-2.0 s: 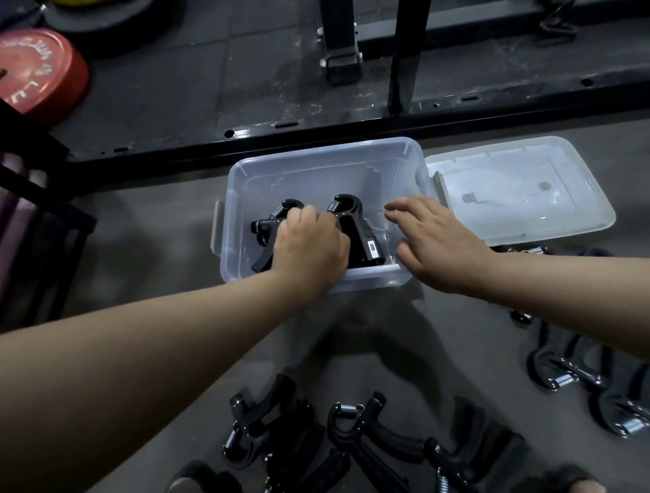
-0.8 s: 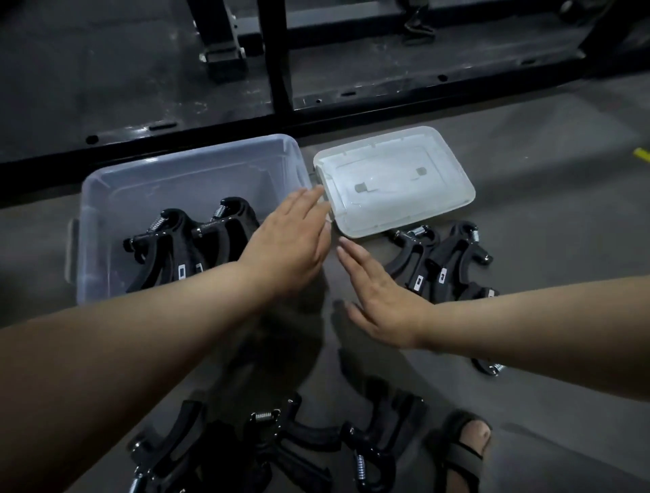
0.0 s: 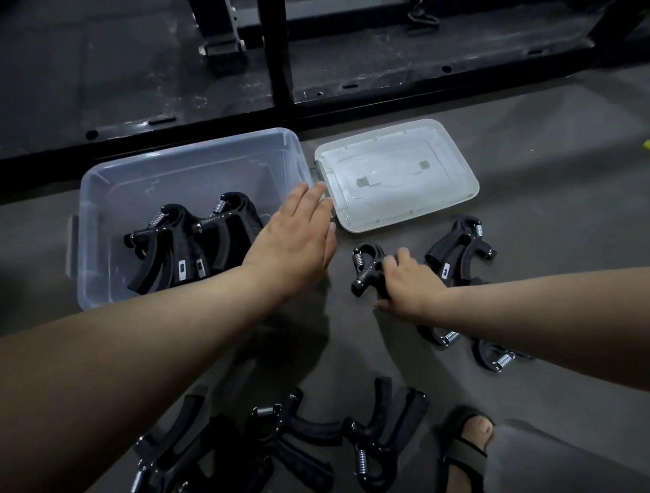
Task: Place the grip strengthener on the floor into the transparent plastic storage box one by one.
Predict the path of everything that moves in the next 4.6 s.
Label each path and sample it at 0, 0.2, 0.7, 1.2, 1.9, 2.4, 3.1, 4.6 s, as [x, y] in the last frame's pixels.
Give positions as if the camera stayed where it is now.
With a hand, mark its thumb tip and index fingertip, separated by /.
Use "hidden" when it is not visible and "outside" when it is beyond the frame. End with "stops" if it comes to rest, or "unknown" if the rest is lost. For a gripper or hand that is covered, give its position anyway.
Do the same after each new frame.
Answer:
black grip strengthener: [376, 272] [375, 271] [386, 254] [285, 195] [123, 220] [155, 240] [158, 236] [154, 234]
left hand: [331, 223]/[321, 201] [331, 223]/[321, 201] [325, 229]/[319, 197] [265, 211]/[281, 228] [124, 214]/[130, 220] [153, 264]/[139, 255] [158, 237]/[146, 237] [143, 252]/[159, 255]
right hand: [375, 303]/[387, 268] [378, 298]/[390, 258] [376, 250]/[384, 258] [272, 201]/[295, 214] [259, 236]/[275, 217] [253, 239]/[266, 216] [256, 239]/[269, 219] [162, 265]/[163, 262]

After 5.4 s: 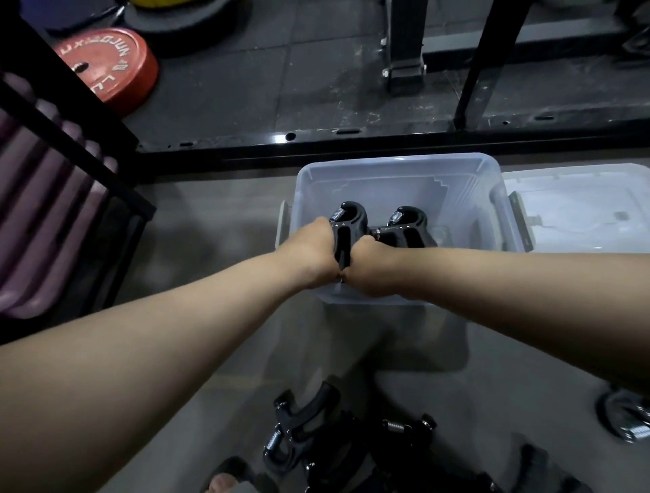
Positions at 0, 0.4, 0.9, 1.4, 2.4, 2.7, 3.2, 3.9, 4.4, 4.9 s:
black grip strengthener: hidden hidden outside outside outside outside [609, 212] [415, 231] [424, 236] [416, 229]
left hand: [340, 268]/[331, 243] [340, 254]/[336, 237] [423, 259]/[409, 236] [527, 260]/[509, 214] [533, 265]/[522, 228] [532, 266]/[522, 228] [537, 207]/[530, 233] [406, 230]/[392, 208] [416, 259]/[413, 229] [415, 267]/[405, 247]
right hand: [343, 268]/[351, 278] [355, 266]/[364, 272] [456, 297]/[457, 261] [538, 359]/[536, 312] [610, 313]/[628, 322] outside outside/[626, 216] [486, 248]/[493, 203] [486, 251]/[489, 210] [486, 251]/[488, 214]

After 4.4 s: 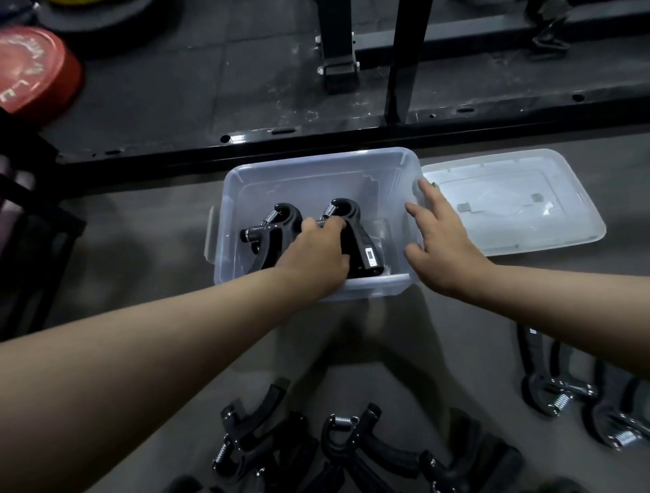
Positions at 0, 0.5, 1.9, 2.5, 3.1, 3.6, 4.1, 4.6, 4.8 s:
black grip strengthener: [366, 445] [366, 445] [355, 444] [349, 425] [319, 226] [284, 229] [275, 234] stops
left hand: [344, 255]/[342, 225] [341, 263]/[335, 244] [340, 286]/[342, 253] [337, 284]/[342, 251] [256, 263]/[246, 231] [247, 259]/[232, 225] [250, 256]/[243, 230] [259, 255]/[246, 224] [257, 260]/[245, 226]
right hand: [408, 241]/[410, 201] [409, 242]/[410, 205] [363, 488]/[342, 438] [379, 453]/[364, 411] [318, 230]/[314, 232] [288, 236]/[303, 219] [268, 248]/[285, 230] [286, 297]/[279, 260] [293, 344]/[281, 287]

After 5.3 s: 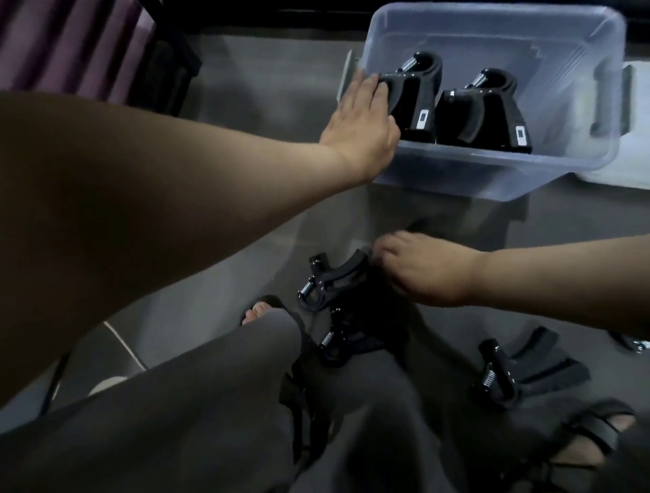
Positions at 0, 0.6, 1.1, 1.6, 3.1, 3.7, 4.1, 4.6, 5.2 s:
black grip strengthener: [333, 282] [333, 279] [365, 248] [392, 229] [494, 93] [495, 93] [490, 95] [525, 101] [525, 101]
left hand: [387, 113]/[376, 79] [387, 115]/[378, 81] [388, 114]/[380, 80] [392, 112]/[387, 76] [422, 99]/[409, 75] [417, 104]/[409, 75] [419, 101]/[409, 75] [462, 124]/[454, 89] [480, 156]/[490, 108]
right hand: [390, 278]/[376, 255] [390, 286]/[391, 282] [387, 265]/[355, 239] [397, 254]/[381, 217] [507, 109]/[529, 86] [498, 110]/[522, 75] [501, 107]/[500, 113] [509, 163]/[540, 109] [512, 363]/[488, 316]

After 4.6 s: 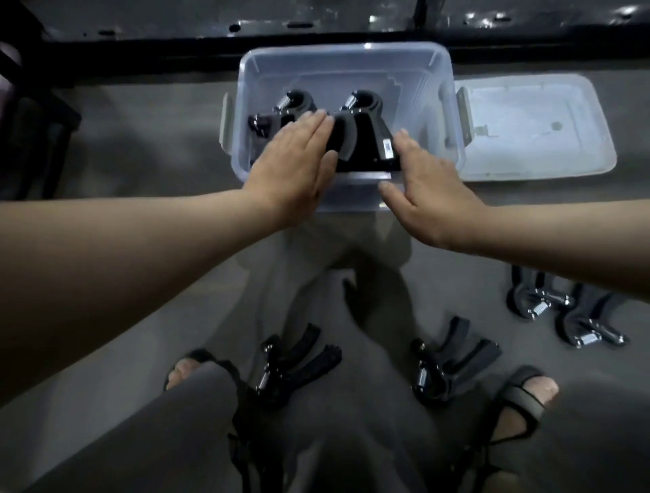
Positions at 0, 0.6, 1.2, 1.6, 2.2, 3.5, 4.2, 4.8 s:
black grip strengthener: [449, 363] [449, 363] [394, 314] [408, 301] [425, 92] [373, 126] [369, 120] [369, 120]
left hand: [333, 153]/[323, 120] [356, 178]/[356, 134] [355, 170]/[356, 130] [358, 171]/[354, 128] [376, 78]/[375, 105] [358, 129]/[362, 98] [355, 137]/[351, 112] [445, 157]/[446, 126]
right hand: [381, 181]/[397, 131] [432, 360]/[405, 319] [436, 306]/[410, 290] [432, 302]/[399, 299] [420, 96]/[406, 103] [382, 165]/[382, 165] [394, 118]/[390, 130] [431, 245]/[422, 194]

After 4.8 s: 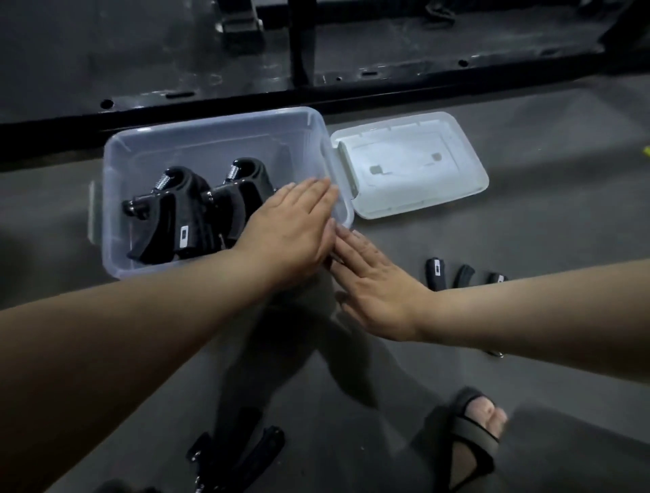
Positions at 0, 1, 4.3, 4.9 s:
black grip strengthener: [447, 276] [405, 318] [291, 210] [293, 207]
left hand: [331, 220]/[329, 186] [352, 217]/[350, 183] [263, 206]/[252, 184] [241, 225]/[238, 196]
right hand: [344, 300]/[325, 250] [384, 326]/[387, 283] [298, 225]/[296, 226] [297, 227]/[299, 228]

